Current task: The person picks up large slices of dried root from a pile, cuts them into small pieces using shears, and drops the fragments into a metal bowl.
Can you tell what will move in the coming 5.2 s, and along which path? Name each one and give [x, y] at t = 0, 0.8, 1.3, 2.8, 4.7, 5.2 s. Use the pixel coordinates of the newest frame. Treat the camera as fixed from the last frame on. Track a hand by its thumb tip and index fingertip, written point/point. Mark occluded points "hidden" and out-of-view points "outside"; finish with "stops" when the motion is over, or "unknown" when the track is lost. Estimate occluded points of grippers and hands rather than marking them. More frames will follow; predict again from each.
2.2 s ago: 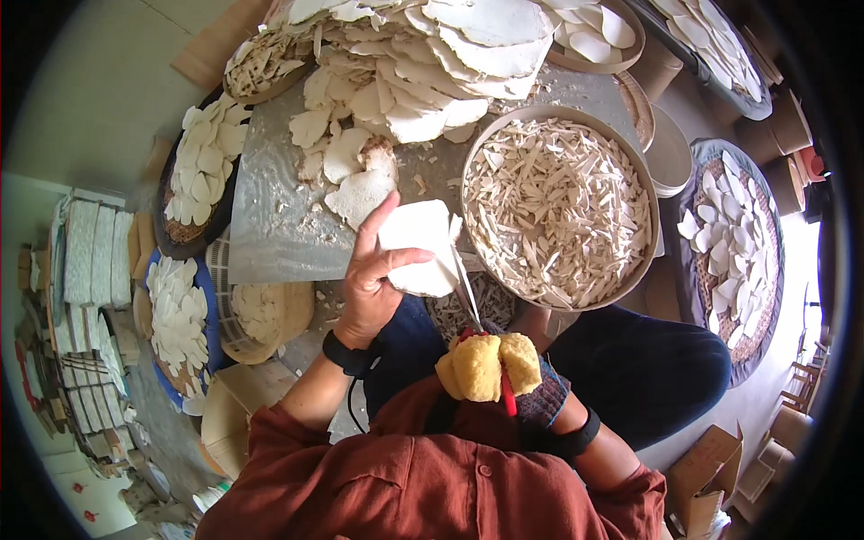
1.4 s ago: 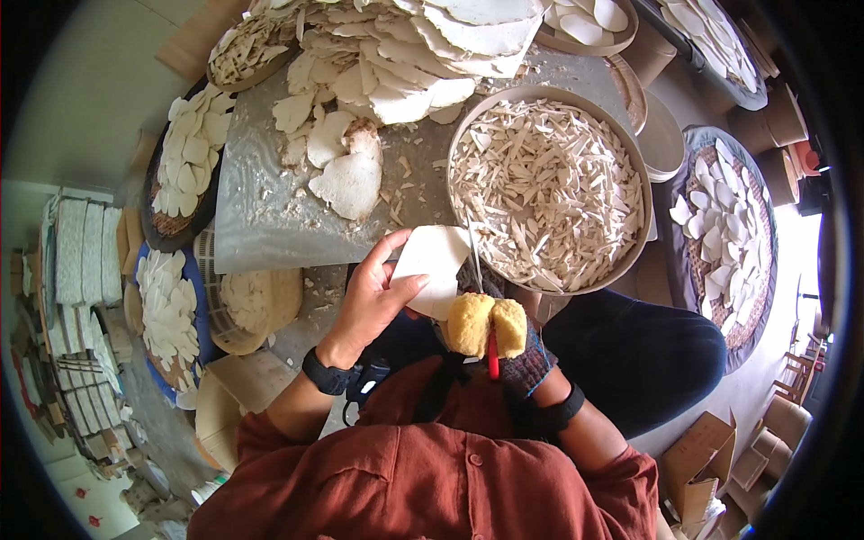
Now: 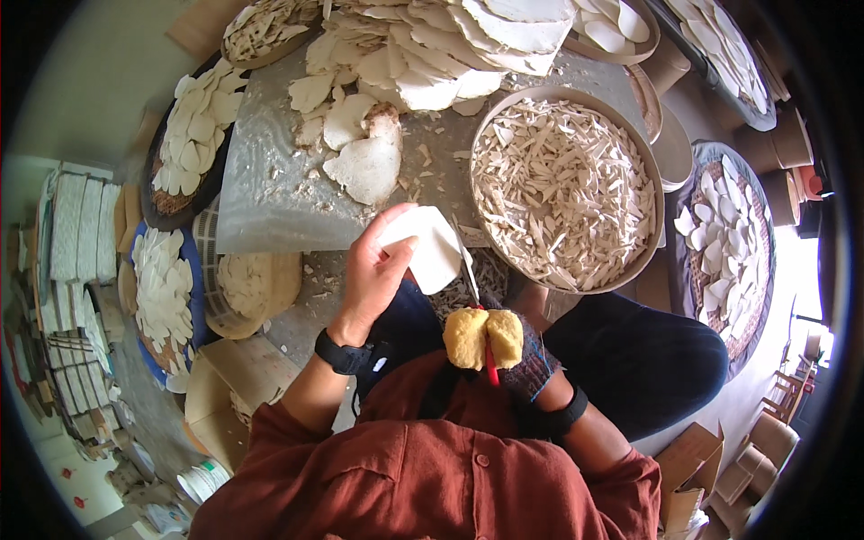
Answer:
shears with yellow padded red handles: [479, 313] [435, 397] [449, 381] [456, 374] stops
left hand: [411, 238]/[406, 206] [488, 218]/[500, 199] [489, 252]/[493, 243] [515, 216]/[521, 214] [537, 279]/[555, 261] [505, 207]/[527, 168]
right hand: [466, 349]/[464, 319] [447, 424]/[434, 379] [458, 407]/[450, 367] [462, 398]/[451, 359] [464, 380]/[454, 356] [467, 382]/[455, 355]

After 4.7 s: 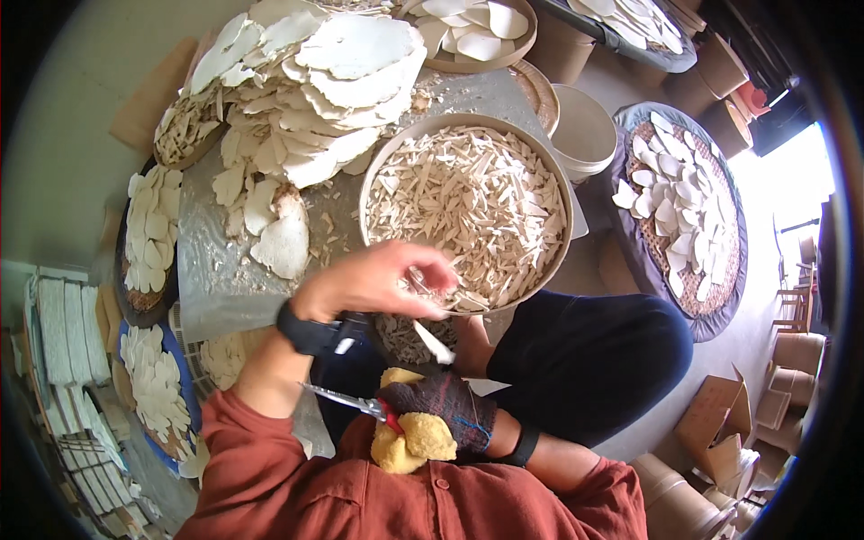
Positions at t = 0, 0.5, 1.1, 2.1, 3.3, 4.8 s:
shears with yellow padded red handles: [387, 414] [394, 416] [394, 412] [388, 411] [391, 408] [394, 340]
large rough-edged root slice: [282, 246] [282, 246] [282, 246] [282, 246] [282, 246] [263, 231]
left hand: [437, 311]/[454, 289] [403, 250]/[416, 207] [403, 232]/[410, 226] [398, 243]/[405, 223] [382, 257]/[382, 258] [254, 250]/[247, 239]
right hand: [396, 417]/[381, 397] [401, 418]/[383, 396] [403, 421]/[384, 393] [395, 416]/[378, 395] [398, 412]/[381, 391] [393, 365]/[387, 342]

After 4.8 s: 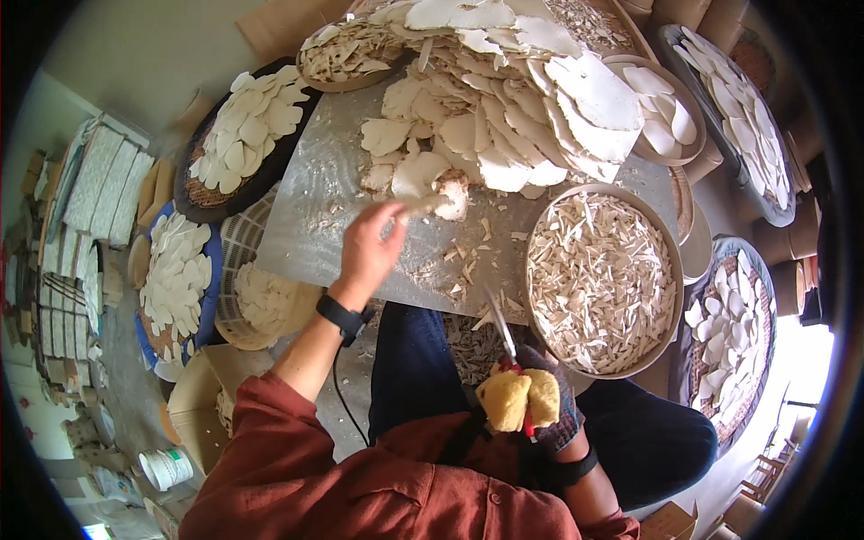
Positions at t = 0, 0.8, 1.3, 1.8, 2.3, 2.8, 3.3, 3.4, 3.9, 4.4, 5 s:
shears with yellow padded red handles: [513, 369] [522, 355] [515, 350] [507, 347] [506, 351] [505, 349] [507, 347] [507, 347] [497, 352] stops
large rough-edged root slice: [421, 205] [494, 307] [486, 292] [484, 290] [480, 282] [481, 298] [472, 293] [471, 297] [465, 278] [474, 276] [469, 268]
left hand: [402, 219]/[399, 203] [474, 310]/[473, 278] [464, 300]/[455, 257] [460, 291]/[461, 257] [470, 291]/[446, 255] [466, 300]/[453, 261] [458, 296]/[449, 259] [457, 298]/[450, 259] [461, 292]/[440, 250] [468, 291]/[450, 246] [458, 280]/[447, 243]
right hand: [503, 390]/[503, 367] [513, 370]/[510, 349] [503, 379]/[499, 360] [502, 365]/[492, 350] [482, 386]/[481, 364] [488, 383]/[486, 363] [492, 374]/[490, 358] [500, 367]/[492, 352] [481, 385]/[485, 371] [480, 390]/[480, 364] [482, 391]/[480, 374]

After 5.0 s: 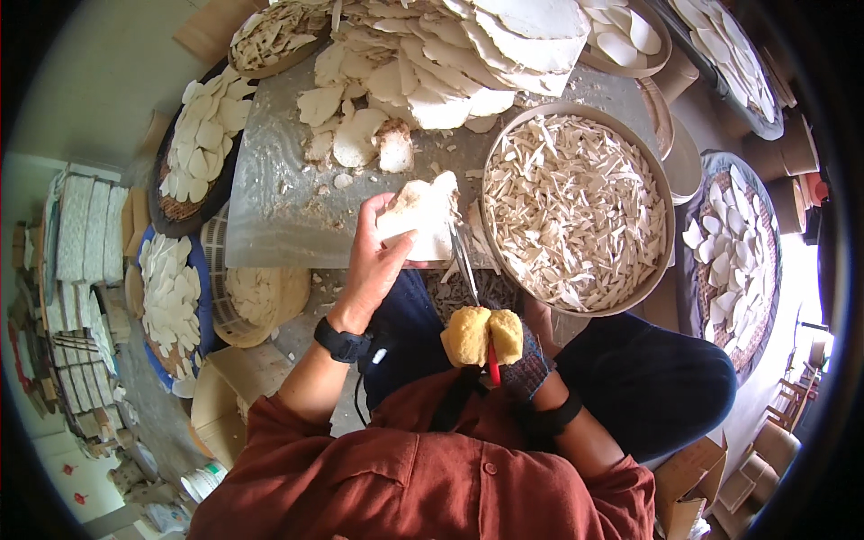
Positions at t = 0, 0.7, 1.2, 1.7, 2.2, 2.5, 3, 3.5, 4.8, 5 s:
shears with yellow padded red handles: [479, 309] [448, 290] [440, 278] [470, 305] [475, 403] [450, 392] [476, 312] [484, 302] [477, 303] [474, 300]
large rough-edged root slice: [420, 217] [415, 221] [394, 223] [395, 258] hidden hidden hidden hidden hidden hidden
irregular root offcut: hidden hidden [457, 217] [457, 217] [457, 217] [453, 215] [425, 220] [454, 252] [439, 214] [456, 233]
left hand: [413, 232]/[397, 196] [397, 223]/[391, 186] [389, 226]/[391, 198] [395, 247]/[402, 222] [452, 180]/[472, 176] [427, 208]/[434, 184] [415, 233]/[406, 202] [448, 259]/[450, 229] [433, 231]/[416, 200] [440, 240]/[439, 216]
right hand: [469, 346]/[464, 328] [458, 318]/[445, 295] [441, 312]/[428, 295] [462, 346]/[458, 323] [462, 426]/[448, 398] [446, 410]/[432, 370] [466, 346]/[461, 324] [464, 346]/[468, 320] [464, 341]/[456, 322] [457, 348]/[451, 319]

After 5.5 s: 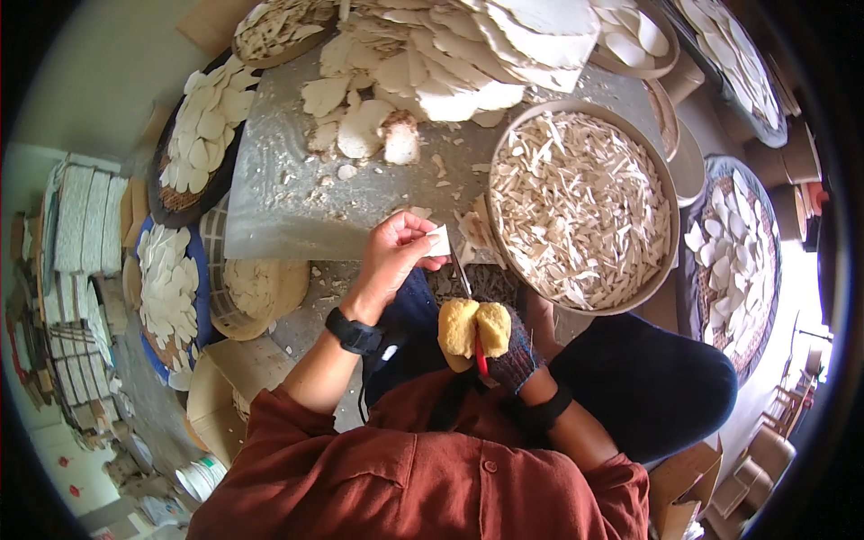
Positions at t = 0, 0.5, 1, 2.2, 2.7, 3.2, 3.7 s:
shears with yellow padded red handles: [471, 301] [460, 315] [454, 323] [478, 294] stops
small root piece with brown bark: [401, 138] [401, 138] [404, 141] [441, 242] [443, 239] [449, 238] [450, 235]
left hand: [423, 235]/[425, 226] [322, 191]/[316, 169] [406, 159]/[387, 158] [434, 240]/[432, 219] [437, 236]/[437, 218] [442, 242]/[438, 217] [441, 233]/[438, 215]
right hand: [458, 335]/[457, 316] [457, 350]/[453, 330] [455, 361]/[453, 327] [462, 334]/[458, 312] [465, 334]/[462, 316] [463, 330]/[459, 308] [461, 337]/[460, 318]

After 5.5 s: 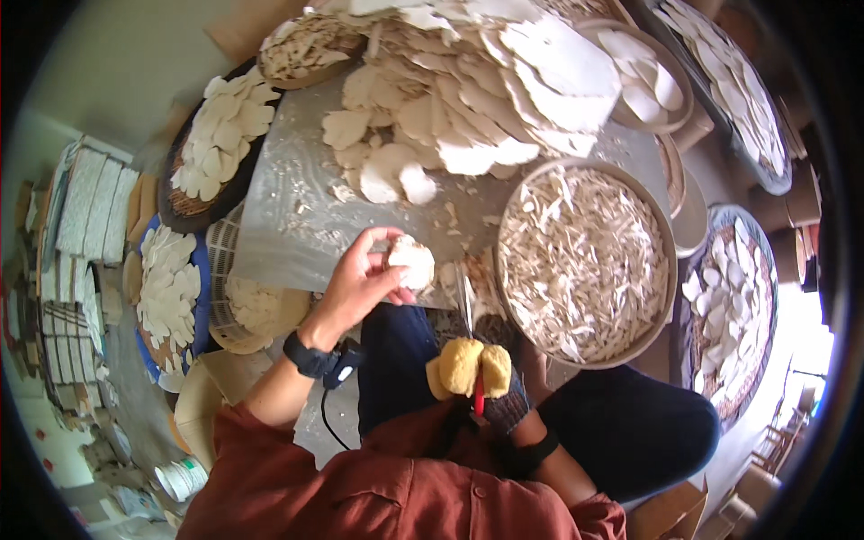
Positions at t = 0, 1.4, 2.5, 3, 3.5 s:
small rounded root piece: [412, 263] [462, 290] [443, 273] [454, 283] [451, 285]
left hand: [406, 269]/[402, 242] [449, 289]/[448, 266] [438, 270]/[434, 252] [453, 279]/[450, 261] [445, 278]/[445, 267]
right hand: [469, 360]/[457, 348] [461, 370]/[455, 354] [457, 375]/[455, 358] stops

